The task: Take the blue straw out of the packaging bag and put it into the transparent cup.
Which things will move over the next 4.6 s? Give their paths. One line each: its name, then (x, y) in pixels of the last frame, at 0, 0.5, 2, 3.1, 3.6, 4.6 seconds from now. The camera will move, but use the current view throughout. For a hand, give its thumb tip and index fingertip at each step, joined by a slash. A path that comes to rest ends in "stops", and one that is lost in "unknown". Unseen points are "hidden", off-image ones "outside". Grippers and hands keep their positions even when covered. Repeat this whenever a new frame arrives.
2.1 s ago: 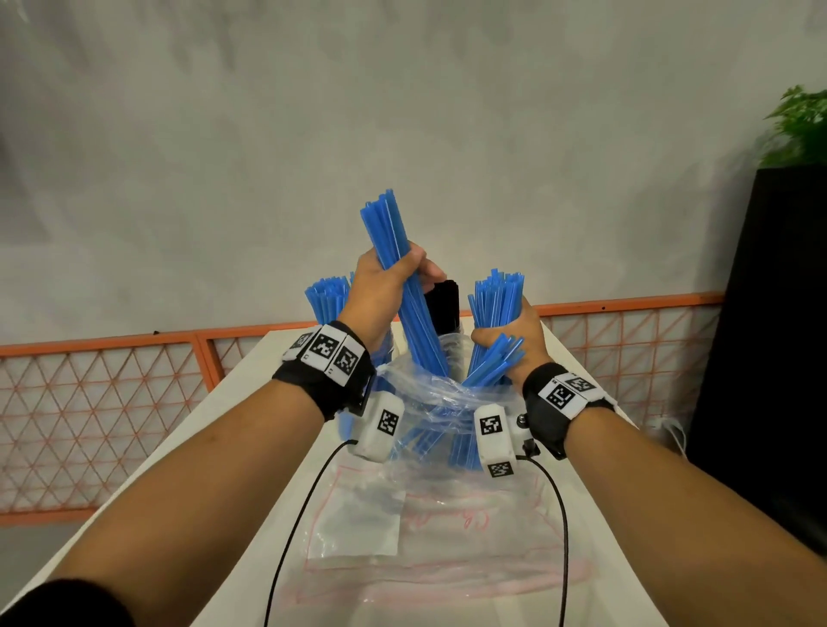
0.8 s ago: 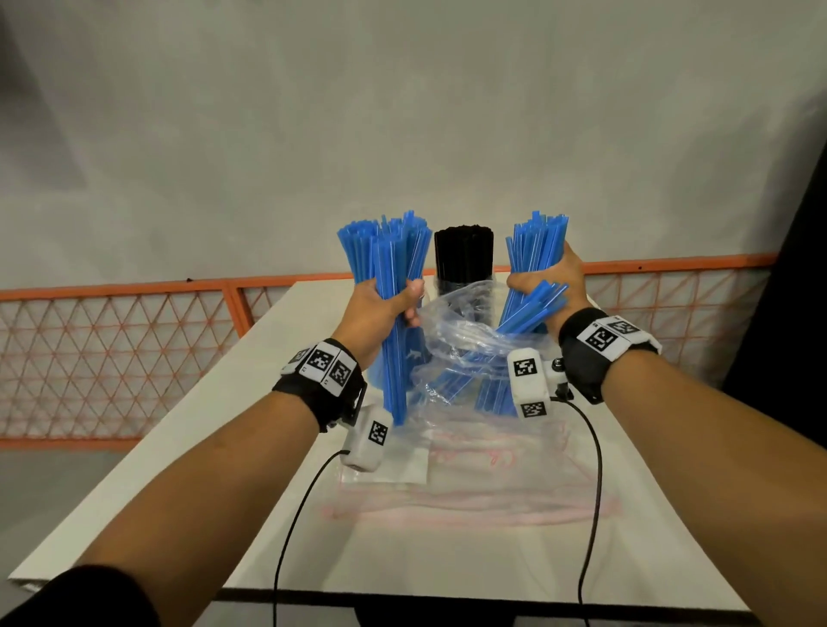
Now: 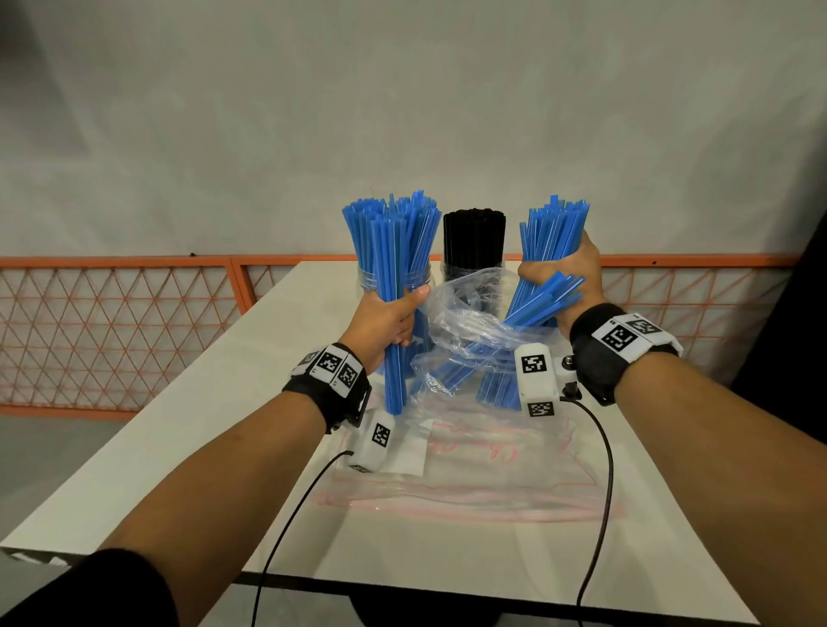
bunch of blue straws: (392, 315) (356, 139) hidden hidden hidden hidden
bunch of blue straws: hidden hidden hidden (484, 300) (494, 303) (461, 249)
crumpled clear plastic bag: (476, 341) (468, 338) (469, 337) (488, 356) (491, 358) (471, 349)
left hand: (425, 289)/(417, 302) (390, 101)/(379, 128) (441, 175)/(439, 166) (511, 250)/(515, 249) (516, 258)/(516, 245) (489, 209)/(491, 228)

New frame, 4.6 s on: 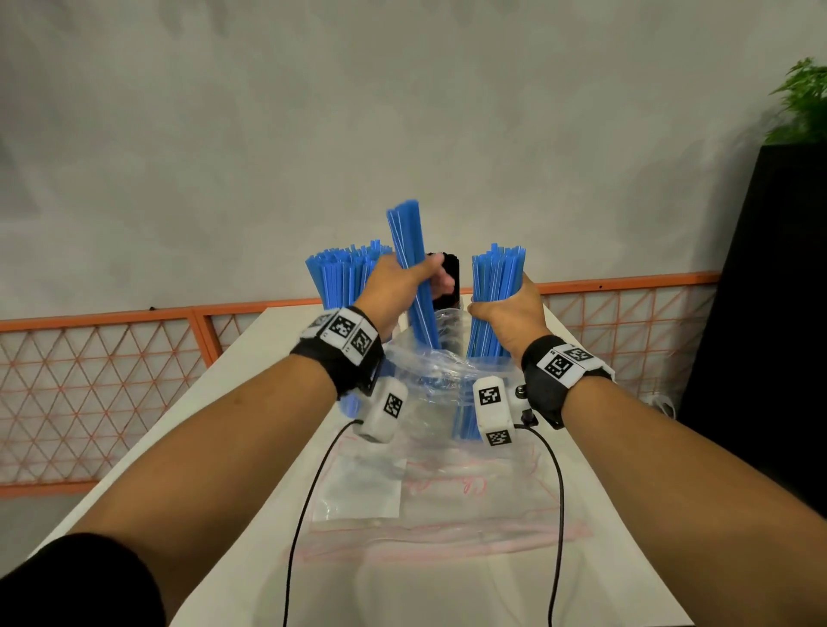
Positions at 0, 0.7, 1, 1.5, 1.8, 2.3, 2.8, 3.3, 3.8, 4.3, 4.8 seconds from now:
bunch of blue straws: (419, 295) (359, 328) (360, 359) (361, 354) (312, 272) (327, 245) (344, 272) hidden hidden hidden hidden
left hand: (440, 258)/(444, 275) (389, 288)/(381, 309) (390, 327)/(381, 335) (391, 329)/(382, 339) (331, 229)/(328, 270) (349, 209)/(343, 239) (360, 215)/(347, 200) (368, 233)/(376, 234) (420, 233)/(417, 227) (477, 295)/(470, 283) (473, 287)/(464, 275)
right hand: (466, 305)/(484, 281) (465, 303)/(483, 277) (467, 302)/(485, 277) (467, 302)/(486, 277) (466, 299)/(488, 275) (466, 301)/(485, 276) (465, 300)/(485, 276) (465, 300)/(486, 278) (466, 301)/(485, 280) (457, 301)/(465, 279) (454, 299)/(466, 274)

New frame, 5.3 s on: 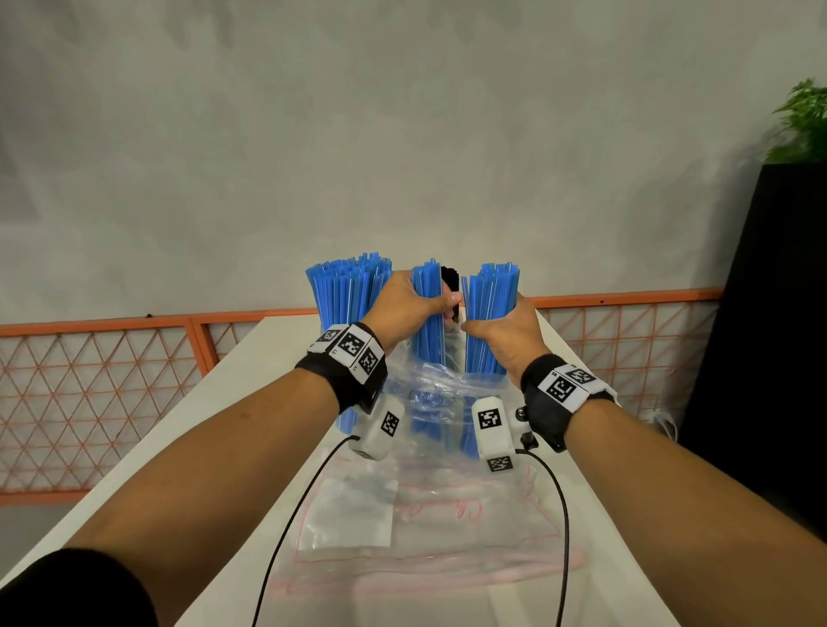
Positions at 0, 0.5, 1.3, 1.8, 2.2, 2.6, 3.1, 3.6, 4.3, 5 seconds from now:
bunch of blue straws: (429, 346) (418, 350) (334, 326) (346, 375) (344, 372) (287, 228) (324, 262) (308, 229) (340, 267) (348, 303)
crumpled clear plastic bag: (438, 406) (431, 406) (422, 397) (423, 401) (425, 403) (423, 398) stops
left hand: (458, 296)/(450, 302) (442, 319)/(438, 328) (355, 288)/(355, 296) (380, 340)/(369, 349) (372, 352)/(365, 361) (325, 204)/(325, 234) (351, 231)/(342, 255) (341, 195)/(329, 231) (366, 247)/(358, 270) (371, 224)/(371, 174)
right hand: (456, 323)/(472, 298) (447, 338)/(460, 313) (451, 333)/(463, 309) stops

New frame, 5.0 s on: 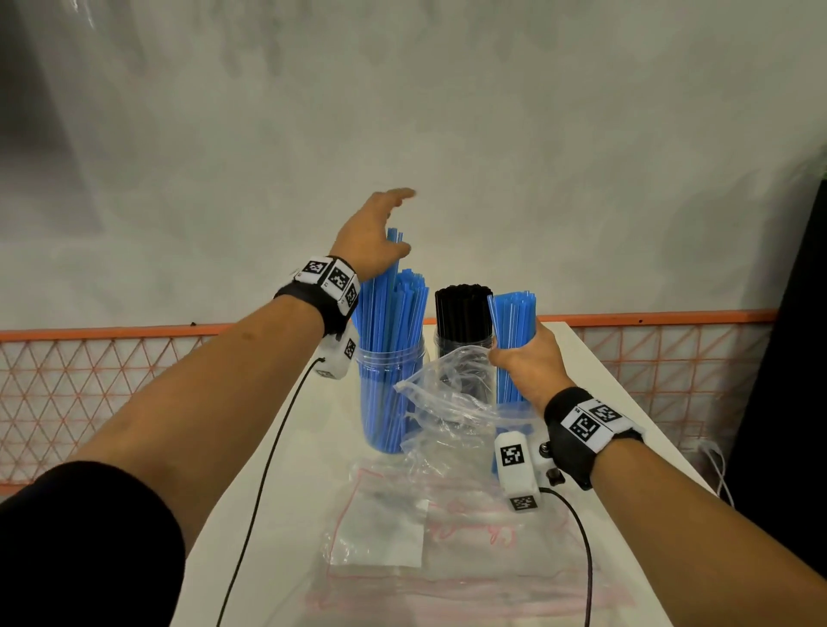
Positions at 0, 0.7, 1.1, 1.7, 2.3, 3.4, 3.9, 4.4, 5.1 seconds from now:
bundle of blue straws: (510, 383) (512, 386) (520, 387) (518, 381) (533, 385) (509, 381) stops
bunch of blue straws: hidden hidden hidden hidden (483, 361) (387, 243) (383, 383) (376, 377) (341, 262)
crumpled clear plastic bag: (454, 412) (454, 412) (459, 411) (481, 424) (481, 432) (453, 413) stops
left hand: (408, 244)/(410, 195) (431, 284)/(430, 266) (452, 284)/(449, 271) (523, 340)/(516, 315) (509, 309)/(507, 312) (407, 215)/(408, 218) (402, 358)/(403, 366) (401, 338)/(398, 359) (365, 228)/(368, 269)
right hand: (486, 351)/(497, 333) (488, 352)/(501, 335) (493, 346)/(509, 332) (503, 340)/(512, 322) (507, 348)/(522, 332) (481, 350)/(492, 334) stops

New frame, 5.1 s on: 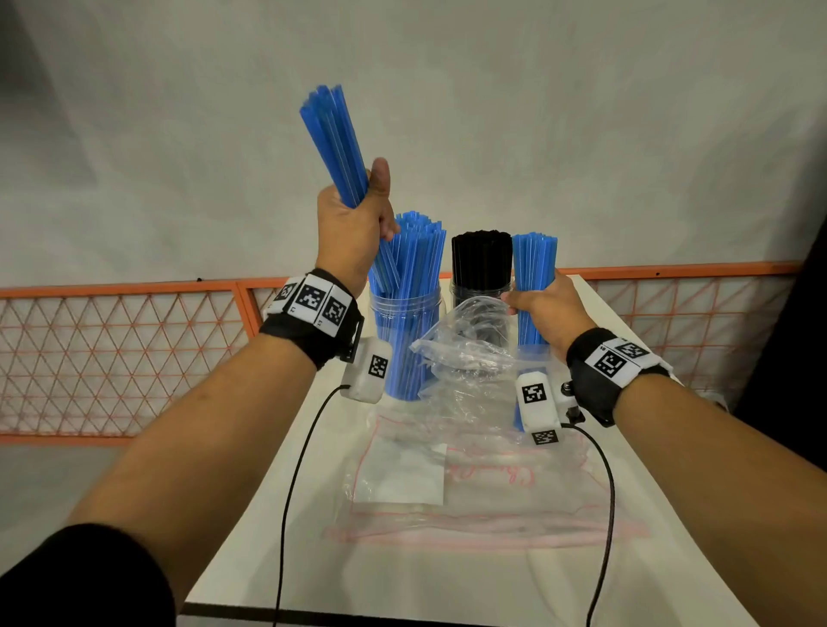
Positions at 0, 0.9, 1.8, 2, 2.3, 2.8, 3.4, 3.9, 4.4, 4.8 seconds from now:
bundle of blue straws: (531, 328) (531, 332) (541, 331) (542, 331) (540, 330) (541, 333) (549, 333) (553, 332) (532, 329) (495, 325)
bunch of blue straws: (358, 197) (393, 237) hidden hidden hidden hidden hidden hidden hidden hidden
bunch of blue straws: hidden hidden hidden hidden hidden hidden (507, 314) (501, 326) (435, 200) (361, 288)
crumpled clear plastic bag: (470, 362) (470, 363) (474, 358) (475, 360) (479, 362) (499, 374) (496, 381) (498, 385) (475, 381) (443, 388)
left hand: (384, 157)/(387, 204) (416, 180)/(396, 191) (441, 234)/(424, 187) (436, 234)/(419, 206) (510, 250)/(499, 231) (553, 286)/(542, 272) (531, 267)/(531, 266) (529, 311)/(526, 311) (458, 180)/(468, 177) (392, 256)/(379, 269)
right hand: (503, 291)/(515, 281) (503, 293)/(514, 284) (514, 296)/(527, 287) (515, 290)/(528, 282) (518, 284)/(520, 278) (518, 294)/(528, 269) (527, 290)/(531, 273) (530, 318)/(536, 311) (512, 325)/(514, 318) (462, 315)/(461, 309)

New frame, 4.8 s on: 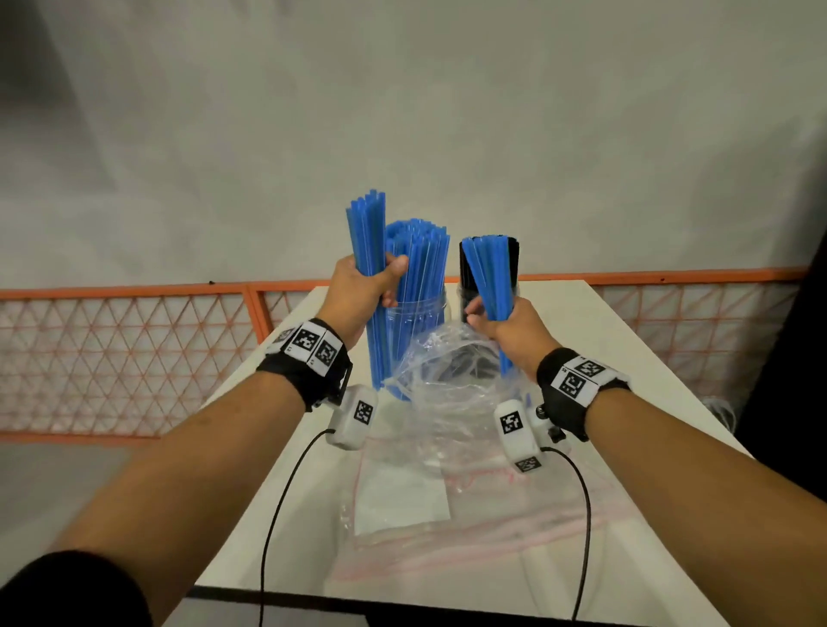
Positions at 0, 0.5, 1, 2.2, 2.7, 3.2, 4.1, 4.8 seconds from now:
bundle of blue straws: (501, 326) (469, 325) (464, 327) (463, 328) (461, 327) (460, 325) (502, 330) (499, 285)
bunch of blue straws: (373, 290) (373, 333) (355, 281) (399, 229) hidden hidden hidden hidden
crumpled clear plastic bag: (451, 387) (436, 391) (433, 386) (433, 384) (430, 386) (429, 384) (450, 381) (470, 391)
left hand: (403, 259)/(391, 272) (401, 309)/(391, 335) (382, 257)/(380, 290) (419, 186)/(407, 161) (412, 212)/(427, 214) (440, 239)/(445, 203) (511, 249)/(481, 202) (520, 236)/(522, 246)
right hand: (470, 316)/(469, 310) (438, 319)/(434, 302) (437, 317)/(427, 296) (437, 316)/(427, 295) (434, 317)/(427, 296) (435, 315)/(427, 296) (476, 318)/(479, 328) (479, 356)/(489, 346)

